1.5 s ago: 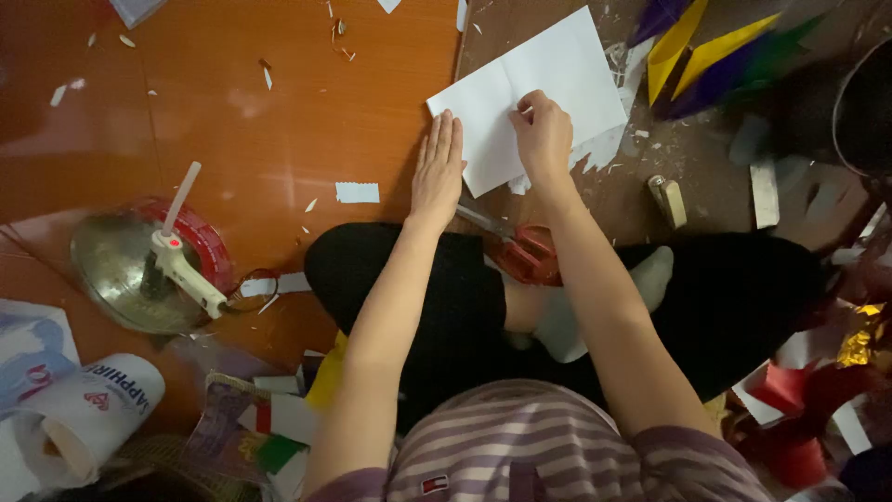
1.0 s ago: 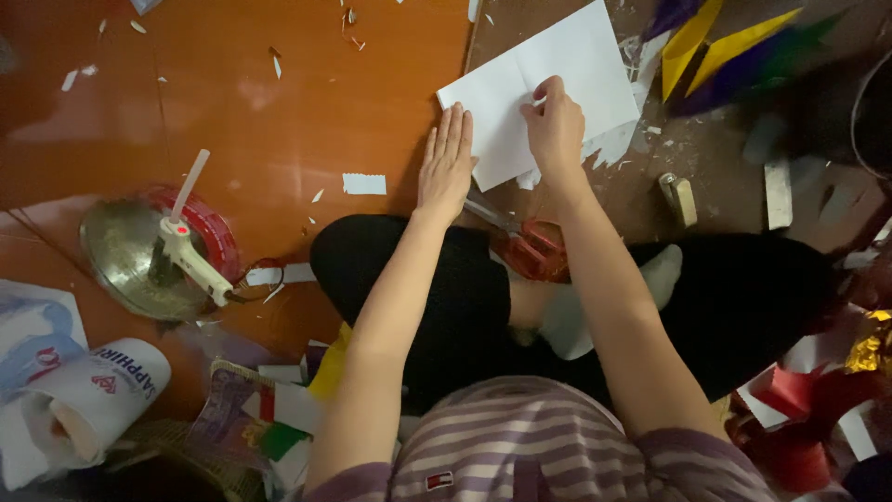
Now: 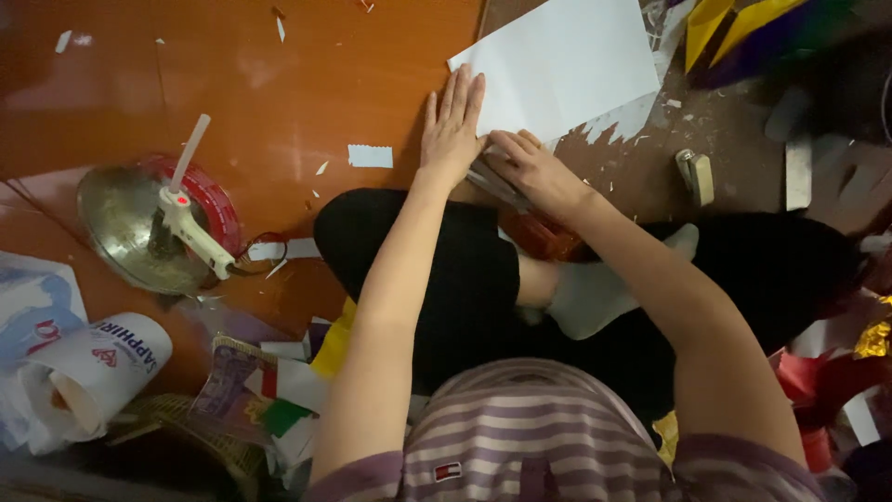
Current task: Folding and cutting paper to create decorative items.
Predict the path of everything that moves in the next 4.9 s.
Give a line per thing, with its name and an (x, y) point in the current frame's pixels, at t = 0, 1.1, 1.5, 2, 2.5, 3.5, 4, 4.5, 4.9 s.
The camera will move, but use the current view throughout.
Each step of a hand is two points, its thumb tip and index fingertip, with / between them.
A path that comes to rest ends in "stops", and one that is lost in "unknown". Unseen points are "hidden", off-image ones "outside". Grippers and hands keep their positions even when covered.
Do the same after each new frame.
white folded paper sheet: (555, 64) (550, 56) (512, 57) (500, 85) (489, 85) (500, 86) (499, 88) (498, 91) (494, 100)
left hand: (489, 133)/(481, 76) (504, 127)/(543, 85) (535, 133)/(535, 83) (516, 76)/(512, 69) (450, 79)/(450, 75) (457, 73)/(454, 75) (463, 73)/(454, 69) (466, 79)/(456, 76) (460, 82)/(457, 84)
right hand: (500, 166)/(488, 159) (628, 58)/(635, 53) (544, 97)/(545, 69) (520, 110)/(528, 63) (502, 113)/(517, 64) (521, 102)/(535, 54) (469, 105)/(476, 54) (475, 107)/(491, 51) (482, 73)/(512, 13)

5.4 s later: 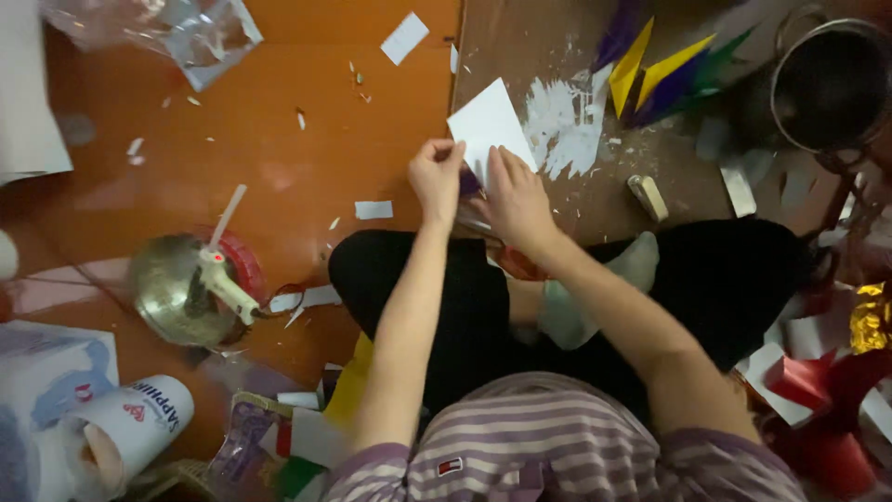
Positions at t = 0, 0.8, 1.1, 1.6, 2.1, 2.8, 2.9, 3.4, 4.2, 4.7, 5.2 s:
white folded paper sheet: (492, 132) (483, 223) (468, 221) (341, 236) (293, 253) (315, 296) (313, 299) (320, 300) (376, 294) (397, 303) (461, 267)
red-handled scissors: (507, 252) (507, 252) (507, 252) (496, 238) (506, 305) (467, 344) (466, 333) (460, 332) (454, 329) (464, 319) (496, 264)
left hand: (463, 146)/(459, 147) (462, 251)/(449, 259) (458, 278)/(433, 267) (367, 302)/(350, 296) (332, 328)/(311, 306) (349, 362)/(318, 359) (347, 364)/(316, 361) (353, 371)/(314, 368) (324, 294)/(303, 322) (388, 292)/(368, 311) (458, 236)/(444, 243)
right hand: (469, 201)/(487, 145) (518, 248)/(531, 205) (512, 254)/(505, 282) (525, 262)/(506, 230) (500, 360)/(467, 329) (460, 406)/(441, 362) (463, 389)/(446, 353) (454, 380)/(447, 364) (446, 368)/(441, 359) (451, 355)/(453, 353) (485, 294)/(469, 257)

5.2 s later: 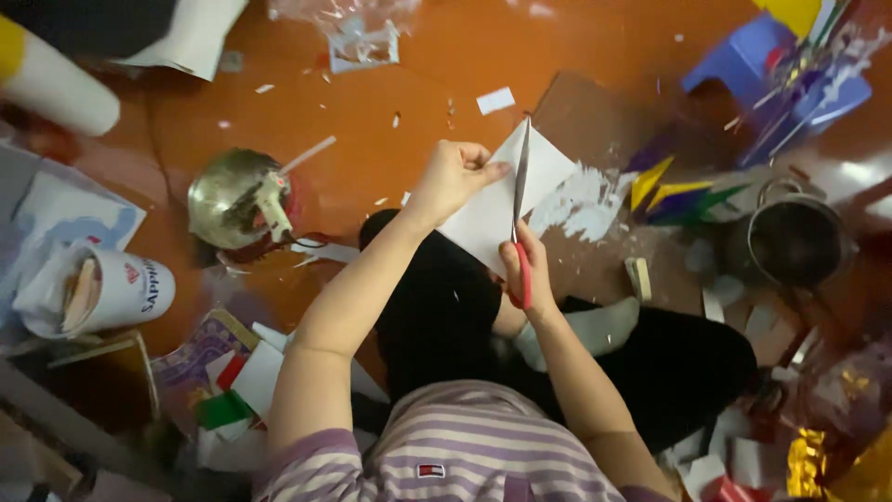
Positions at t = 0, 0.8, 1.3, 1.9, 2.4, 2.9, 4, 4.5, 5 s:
white folded paper sheet: (502, 198) (471, 192) (436, 199) (489, 219) (485, 243) (465, 250) (538, 241) stops
red-handled scissors: (519, 230) (499, 197) (500, 215) (570, 223) stops
pair of white triangular paper offcuts: hidden (475, 158) (475, 158) (475, 158) (475, 158) (475, 158) (471, 163) (479, 163) (487, 230)
white paper triangle: hidden hidden hidden hidden hidden (493, 242) (589, 245) (539, 252) (482, 266)
left hand: (511, 169)/(497, 176) (490, 151)/(481, 157) (428, 158)/(428, 163) (487, 183)/(497, 182) (485, 206)/(485, 199) (480, 205)/(469, 207) (476, 189)/(443, 174) (464, 173)/(466, 174) (478, 243)/(480, 234)
right hand: (503, 244)/(501, 217) (481, 193)/(483, 199) (488, 208)/(494, 197) (500, 240)/(516, 241) (503, 248)/(511, 267) (497, 253)/(516, 263) (590, 242)/(600, 240) (546, 241)/(564, 257) (485, 257)/(486, 250)

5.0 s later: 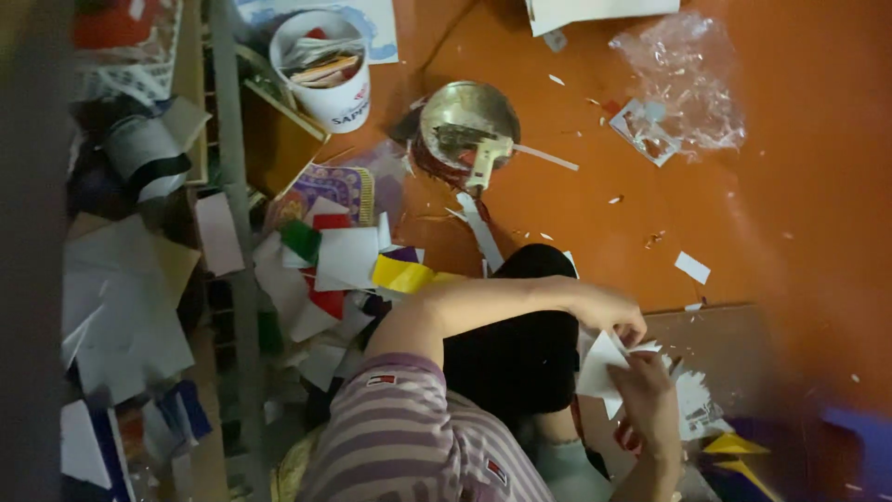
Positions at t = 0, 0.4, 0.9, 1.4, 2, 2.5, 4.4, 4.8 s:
white folded paper sheet: (613, 402) (613, 402) hidden hidden hidden hidden (618, 359) (697, 391)
pair of white triangular paper offcuts: (624, 349) (618, 284) outside hidden hidden hidden hidden hidden
white paper triangle: (602, 370) (593, 321) hidden hidden hidden hidden hidden hidden
white Sapphire plastic tub: (325, 70) (325, 70) (325, 70) (325, 70) (325, 70) (321, 67) (294, 87) (294, 87)
left hand: (619, 353)/(627, 350) (588, 314)/(601, 302) outside (294, 19)/(300, 33) (352, 67)/(347, 23) (333, 96)/(335, 99) (621, 355)/(620, 340) (677, 387)/(699, 369)
right hand: (615, 369)/(617, 363) (602, 315)/(609, 334) (583, 326)/(584, 311) (578, 330)/(574, 321) (574, 343)/(577, 337) (574, 343)/(579, 336) outside (721, 446)/(759, 442)

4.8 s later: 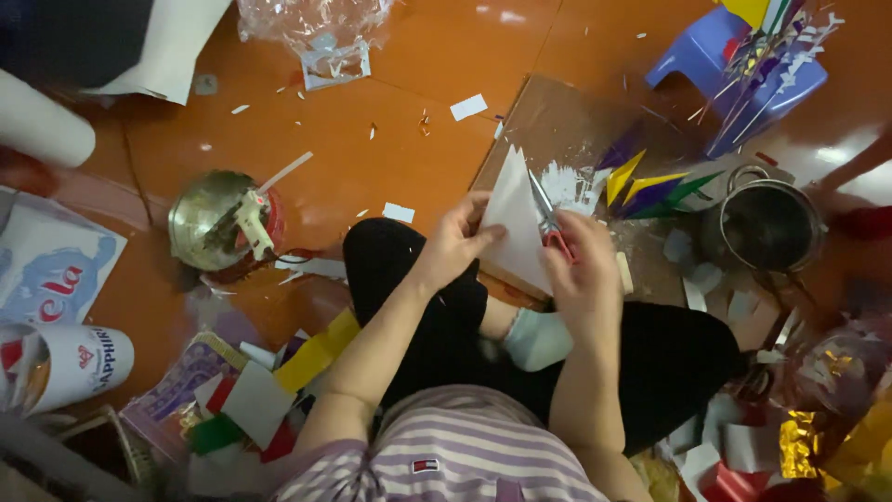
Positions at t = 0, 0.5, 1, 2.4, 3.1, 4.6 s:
white folded paper sheet: (513, 223) (467, 248) (467, 265) (484, 297) (484, 272) (482, 269)
left hand: (506, 232)/(504, 203) (455, 225)/(463, 219) (460, 235)/(464, 233) (484, 256)/(488, 258) (469, 234)/(473, 230) (487, 230)/(483, 252)
right hand: (543, 252)/(556, 221) (480, 266)/(491, 217) (476, 265)/(486, 218) (505, 228)/(500, 237) (504, 214)/(494, 213) (490, 220)/(488, 219)

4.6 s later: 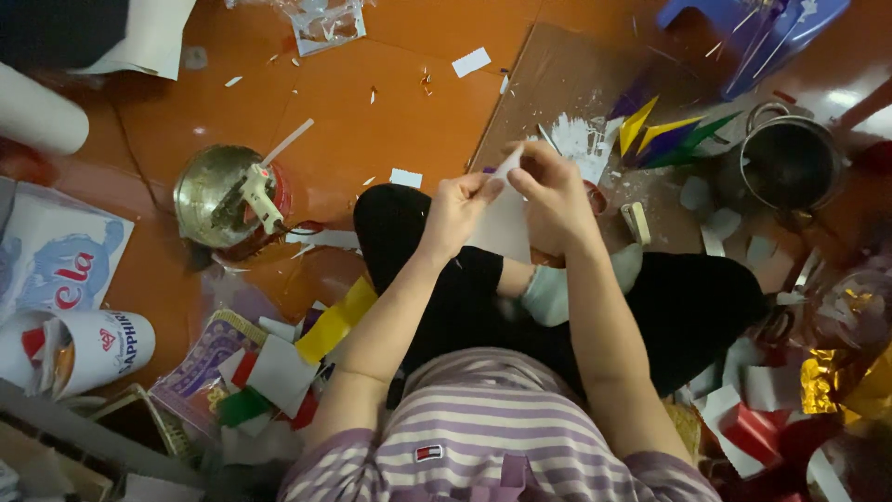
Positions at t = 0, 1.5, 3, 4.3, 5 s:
white folded paper sheet: (502, 218) (500, 187) (506, 205) (498, 219) (509, 199)
left hand: (505, 177)/(502, 201) (454, 180)/(462, 177) (513, 209)/(511, 210) (505, 184)/(512, 177) (487, 218)/(488, 210)
right hand: (508, 166)/(506, 165) (546, 153)/(550, 152) (524, 169)/(523, 170) (517, 163)/(528, 173) (531, 145)/(538, 157)

